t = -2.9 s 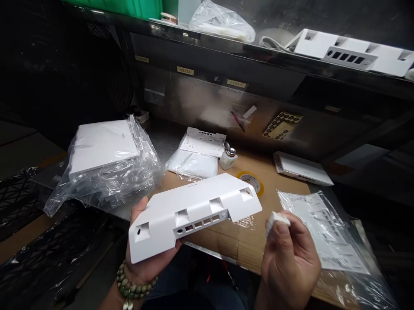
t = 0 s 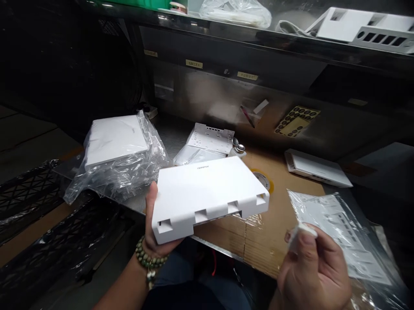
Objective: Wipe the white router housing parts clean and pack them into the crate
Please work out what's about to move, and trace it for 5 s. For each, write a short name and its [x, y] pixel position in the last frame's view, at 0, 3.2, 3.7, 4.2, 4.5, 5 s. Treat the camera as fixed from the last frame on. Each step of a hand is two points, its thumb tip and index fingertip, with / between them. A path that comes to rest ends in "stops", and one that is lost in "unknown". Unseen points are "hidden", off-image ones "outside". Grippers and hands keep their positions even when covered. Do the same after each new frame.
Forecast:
white router housing cover: [208, 195] [217, 212] [228, 212] [230, 213] [232, 218] [226, 203]
small white wipe: [304, 232] [282, 221] [288, 220] [291, 221] [300, 225] [316, 222]
left hand: [156, 184]/[185, 177] [154, 195]/[196, 194] [193, 212]/[200, 197] [176, 184]/[200, 190] [180, 185]/[201, 187] [207, 208]/[207, 204]
right hand: [303, 229]/[309, 229] [289, 218]/[283, 212] [294, 218]/[287, 213] [296, 219]/[292, 215] [298, 223]/[299, 219] [327, 219]/[327, 216]

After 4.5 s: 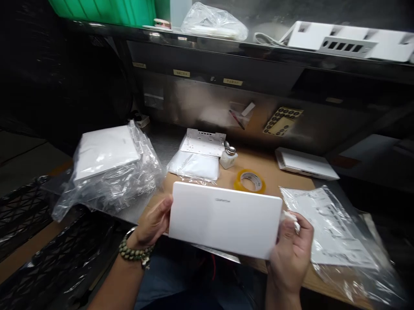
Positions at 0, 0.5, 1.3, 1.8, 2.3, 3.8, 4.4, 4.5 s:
white router housing cover: [224, 220] [217, 206] [232, 208] [209, 195] [205, 194] [202, 218] [203, 220] [204, 221]
small white wipe: [289, 220] [299, 216] [309, 215] [192, 235] [199, 232] [261, 183] [267, 187] [267, 184]
left hand: [171, 192]/[194, 192] [199, 213]/[198, 208] [191, 187]/[214, 186] [193, 198]/[214, 172] [187, 205]/[189, 164] [164, 230]/[189, 185] [164, 233]/[191, 191] [167, 233]/[187, 188]
right hand: [287, 219]/[288, 215] [310, 213]/[312, 210] [316, 207]/[305, 208] [193, 242]/[186, 235] [201, 237]/[196, 232] [264, 184]/[263, 181] [269, 190]/[271, 185] [269, 187]/[271, 182]

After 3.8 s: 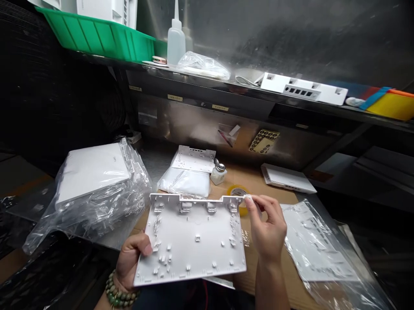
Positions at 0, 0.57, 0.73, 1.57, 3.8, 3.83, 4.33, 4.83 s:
white router housing cover: [192, 239] [194, 242] [194, 243] [205, 238] outside [69, 302] [119, 291] [183, 278]
small white wipe: [248, 200] [253, 204] [253, 201] [220, 198] [242, 200] stops
red air blow gun: hidden hidden hidden hidden [169, 309] [169, 309] [183, 300] hidden
left hand: [153, 256]/[180, 205] [153, 258]/[182, 210] [156, 259]/[178, 207] [198, 259]/[194, 197] outside outside unknown
right hand: [249, 201]/[249, 198] [254, 207]/[256, 203] [254, 204]/[256, 200] [221, 205]/[221, 200] outside outside outside/[183, 305] unknown

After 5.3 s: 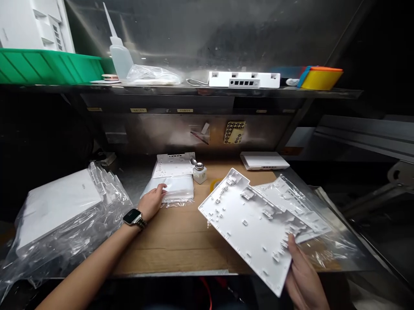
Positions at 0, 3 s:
white router housing cover: [254, 226] [177, 229]
clear plastic bag: [173, 189] [193, 222]
left hand: [166, 194]/[167, 188] [240, 255]/[242, 210]

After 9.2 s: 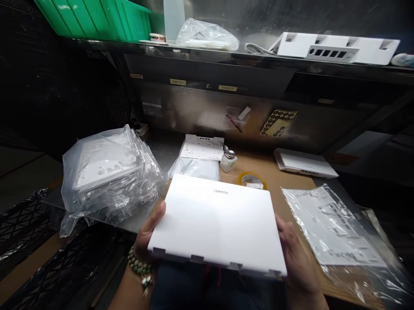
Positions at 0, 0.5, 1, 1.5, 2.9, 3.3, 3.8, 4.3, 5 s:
white router housing cover: [219, 226] [220, 226] [222, 226] [225, 205] [193, 195] [198, 201] [201, 201] [201, 196] [195, 202]
small white wipe: [255, 185] [255, 185] [255, 185] [255, 185] [230, 191] [188, 238] [183, 245] [270, 213] [258, 216]

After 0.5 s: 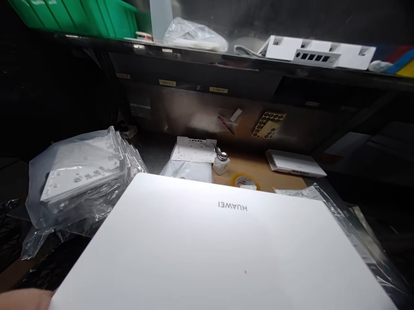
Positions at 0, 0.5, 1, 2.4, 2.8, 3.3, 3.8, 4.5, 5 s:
white router housing cover: [213, 234] [215, 234] [217, 211] [183, 202] [188, 208] [192, 208] [192, 202] [186, 208] [181, 213]
small white wipe: [248, 188] [248, 188] [248, 188] [222, 196] [177, 251] [170, 259] [264, 217] [252, 221] [247, 220]

